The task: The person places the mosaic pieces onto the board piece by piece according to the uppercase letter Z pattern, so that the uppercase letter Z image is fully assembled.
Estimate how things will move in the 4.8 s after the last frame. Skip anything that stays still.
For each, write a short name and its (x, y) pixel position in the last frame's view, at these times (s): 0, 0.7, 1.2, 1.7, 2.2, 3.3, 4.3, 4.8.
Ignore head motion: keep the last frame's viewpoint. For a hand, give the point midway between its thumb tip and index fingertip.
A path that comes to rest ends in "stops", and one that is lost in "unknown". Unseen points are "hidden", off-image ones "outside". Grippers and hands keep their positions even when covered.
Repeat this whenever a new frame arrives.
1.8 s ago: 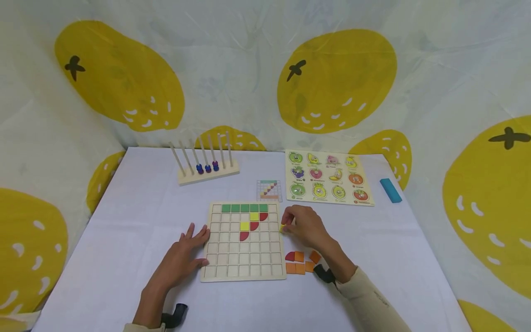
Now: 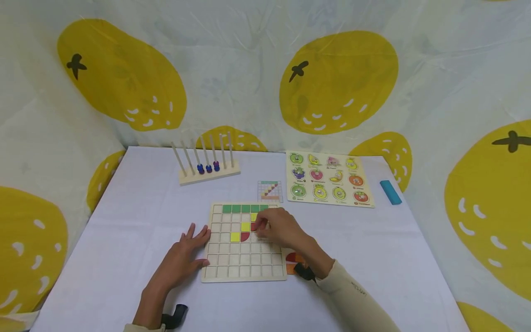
red quarter-circle tile: (291, 257) (291, 257) (290, 253) (274, 240) (259, 243) (234, 248) stops
right hand: (261, 234) (295, 258) (294, 258) (279, 242) (263, 245) (239, 247) (271, 238) (312, 236)

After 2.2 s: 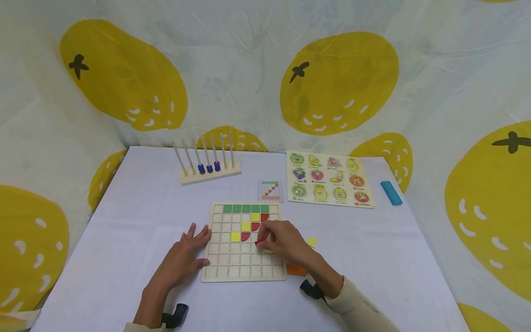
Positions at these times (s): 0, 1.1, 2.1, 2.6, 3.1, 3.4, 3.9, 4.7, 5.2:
red quarter-circle tile: (259, 243) (234, 248) stops
yellow square tile: (312, 242) (312, 242) hidden hidden (306, 239) (297, 238) (261, 235) (223, 246) (224, 247)
right hand: (263, 245) (239, 247) (271, 238) (312, 236) (311, 242) (301, 240) (265, 238) (227, 244) (233, 246)

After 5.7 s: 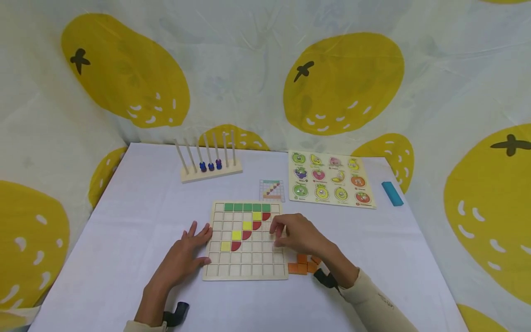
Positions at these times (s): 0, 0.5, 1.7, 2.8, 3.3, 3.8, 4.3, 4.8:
orange square tile: (293, 268) (293, 268) (283, 241) (225, 259) stops
right hand: (278, 242) (296, 268) (288, 243) (230, 259) (228, 257) (228, 258) (252, 254) (292, 252)

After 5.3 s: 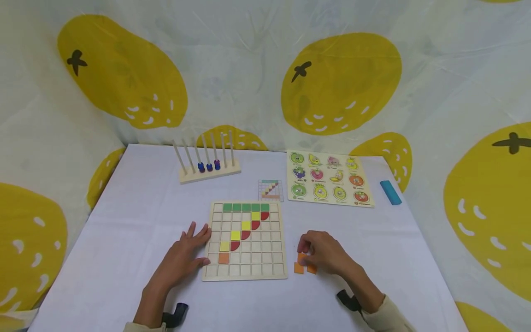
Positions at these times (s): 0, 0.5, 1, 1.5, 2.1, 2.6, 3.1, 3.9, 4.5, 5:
orange square tile: (302, 258) (294, 249) (256, 252) (235, 255) stops
orange square tile: (299, 268) (299, 268) (299, 268) (299, 268) (299, 268) (299, 268) (299, 268) (295, 264) (273, 257) (255, 257)
right hand: (306, 260) (297, 250) (261, 253) (239, 253) (239, 257) (263, 252) (300, 264) (301, 266) (280, 257) (258, 258)

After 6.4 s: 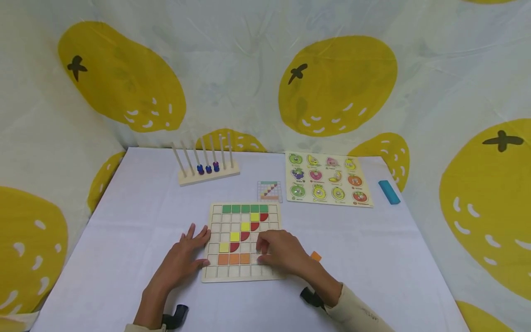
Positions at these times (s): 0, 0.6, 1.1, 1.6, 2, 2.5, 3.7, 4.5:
orange square tile: (311, 268) (311, 268) (302, 267) (295, 270) (274, 258) (256, 257) stops
orange square tile: (315, 256) (315, 256) (315, 256) (315, 256) (315, 256) (315, 256) (314, 258) (287, 251)
right hand: (263, 259) (313, 265) (308, 269) (302, 270) (280, 259) (262, 259) (317, 257) (295, 253)

